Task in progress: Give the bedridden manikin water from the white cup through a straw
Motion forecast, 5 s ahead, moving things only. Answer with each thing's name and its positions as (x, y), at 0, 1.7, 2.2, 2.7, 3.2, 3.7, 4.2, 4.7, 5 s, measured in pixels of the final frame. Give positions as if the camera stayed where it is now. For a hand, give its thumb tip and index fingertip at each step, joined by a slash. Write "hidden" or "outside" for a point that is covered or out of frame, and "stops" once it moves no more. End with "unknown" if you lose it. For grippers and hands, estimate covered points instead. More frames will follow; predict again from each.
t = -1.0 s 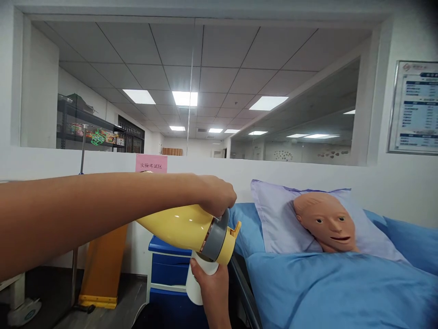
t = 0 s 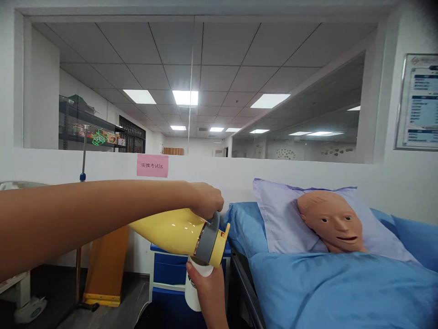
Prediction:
yellow thermos jug: (179, 233) (174, 215) stops
white cup with straw: (198, 284) (207, 237) (226, 244) (261, 263) (338, 279) (363, 269) (369, 273) (371, 275) (373, 275)
yellow cloth: hidden (190, 222) (194, 226) (219, 242) (267, 253) (316, 257) (321, 260) stops
left hand: (210, 217)/(210, 215) (165, 200)/(163, 198) (195, 241)/(194, 227) (212, 255)/(218, 248) (262, 255)/(260, 258) (302, 256)/(304, 258) (306, 262)/(306, 260) (309, 265)/(307, 262) (309, 265)/(306, 262)
right hand: (189, 261)/(198, 246) (202, 233)/(210, 227) (219, 241)/(228, 235) (257, 263)/(265, 253) (327, 265)/(332, 259) (351, 254)/(350, 252) (358, 255)/(351, 251) (365, 256)/(353, 253) (371, 256)/(355, 253)

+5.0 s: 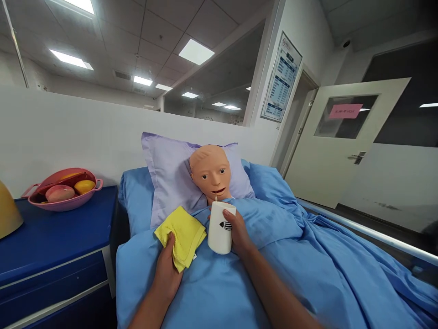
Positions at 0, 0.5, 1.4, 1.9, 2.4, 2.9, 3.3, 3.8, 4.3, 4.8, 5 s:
white cup with straw: (221, 228) (221, 228) (220, 228) (220, 228) (221, 228) (234, 225) (239, 222) stops
yellow cloth: (181, 236) (181, 236) (181, 237) (182, 237) (182, 238) (186, 225) (236, 176) (231, 196) (237, 189) (225, 202) (225, 205)
left hand: (177, 234)/(180, 227) (177, 235)/(179, 227) (177, 235)/(181, 228) (178, 235)/(180, 229) (178, 235)/(181, 229) (186, 218)/(182, 213) (229, 191)/(232, 174) (234, 207)/(239, 200) (237, 201)/(243, 196) (227, 213)/(232, 204) (225, 214)/(230, 208)
right hand: (223, 209)/(216, 207) (224, 209)/(216, 207) (222, 211)/(215, 206) (222, 211)/(214, 207) (223, 210)/(216, 206) (241, 207)/(238, 203) (249, 205)/(244, 202) (252, 205)/(246, 202) (249, 205)/(244, 201) stops

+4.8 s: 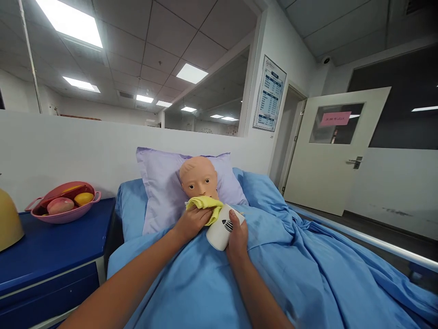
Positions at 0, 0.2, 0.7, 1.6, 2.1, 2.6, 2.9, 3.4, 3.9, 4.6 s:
white cup with straw: (224, 228) (224, 229) (224, 229) (223, 229) (213, 230) (207, 232) (209, 235) (207, 237) (208, 236) (214, 230)
yellow cloth: (205, 207) (204, 210) (207, 203) (204, 203) (179, 219) (176, 262) (175, 267) stops
left hand: (212, 219)/(216, 211) (209, 220)/(213, 214) (214, 211)/(219, 207) (211, 213)/(216, 209) (175, 219)/(177, 210) (172, 253)/(173, 251) (170, 260)/(170, 254) stops
right hand: (231, 211)/(228, 210) (230, 211)/(228, 210) (230, 211)/(228, 210) (229, 212)/(228, 210) (207, 221)/(213, 209) (198, 226)/(208, 214) (203, 225)/(207, 218) (204, 225)/(203, 219) (207, 220)/(203, 221) (217, 213)/(208, 215)

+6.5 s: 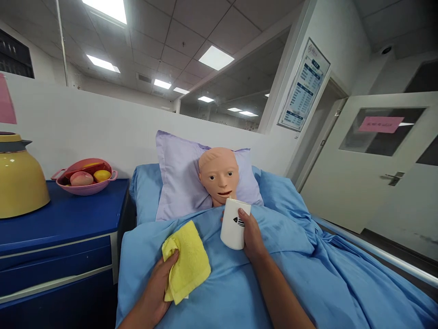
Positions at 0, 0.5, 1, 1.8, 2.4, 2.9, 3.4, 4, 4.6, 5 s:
white cup with straw: (235, 224) (233, 227) (236, 224) (242, 223) (242, 222) (240, 222) (240, 222) (239, 225) (240, 224) (225, 215)
yellow cloth: (186, 261) (189, 257) (228, 180) (222, 202) (228, 188) (226, 201) (224, 196) (233, 190) (217, 204) (136, 187)
left hand: (181, 251)/(182, 246) (187, 245)/(185, 240) (220, 189)/(226, 177) (227, 215)/(234, 211) (240, 201)/(247, 197) (227, 204)/(238, 204) (234, 209)/(239, 207) (242, 200)/(251, 200) (220, 213)/(222, 216) (124, 181)/(131, 180)
right hand: (238, 208)/(230, 208) (237, 217)/(236, 210) (245, 213)/(244, 208) (255, 212)/(252, 208) (253, 211)/(251, 207) (251, 211)/(249, 207) (250, 211)/(249, 207) (250, 212)/(249, 206) (247, 213)/(247, 209) (214, 200)/(223, 200)

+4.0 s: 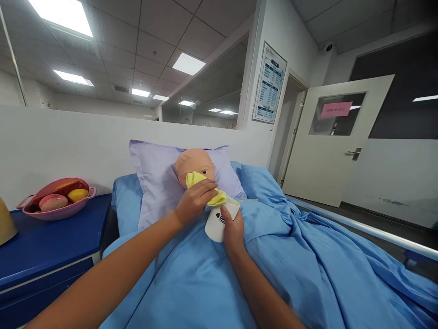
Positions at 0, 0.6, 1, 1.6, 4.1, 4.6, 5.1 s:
yellow thermos jug: (6, 224) (6, 224) (6, 224) (6, 224) (6, 224) outside outside
white cup with straw: (221, 220) (221, 219) (206, 213) (83, 216) (80, 230) (78, 230) (66, 231)
yellow cloth: (205, 188) (195, 204) (77, 197) outside outside stops
left hand: (212, 196)/(220, 194) (198, 212)/(201, 214) (96, 197)/(104, 195) (0, 234)/(14, 240) unknown
right hand: (222, 206)/(225, 200) (220, 208)/(223, 203) (188, 201)/(200, 199) (47, 208)/(69, 199) unknown

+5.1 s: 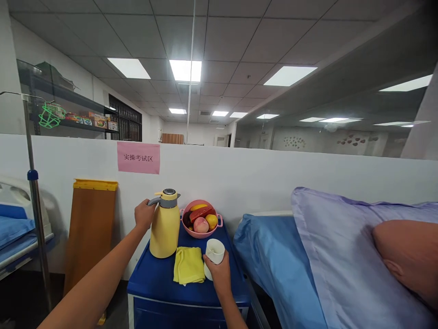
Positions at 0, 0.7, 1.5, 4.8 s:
yellow thermos jug: (165, 226) (158, 229) (166, 235) (165, 223)
white cup with straw: (214, 259) (199, 269) (198, 282) hidden
left hand: (155, 202)/(152, 209) (198, 196)/(181, 195) (207, 213)/(201, 212) (149, 207)/(148, 210)
right hand: (206, 255)/(216, 248) (192, 276)/(205, 252) (193, 281)/(205, 260) unknown

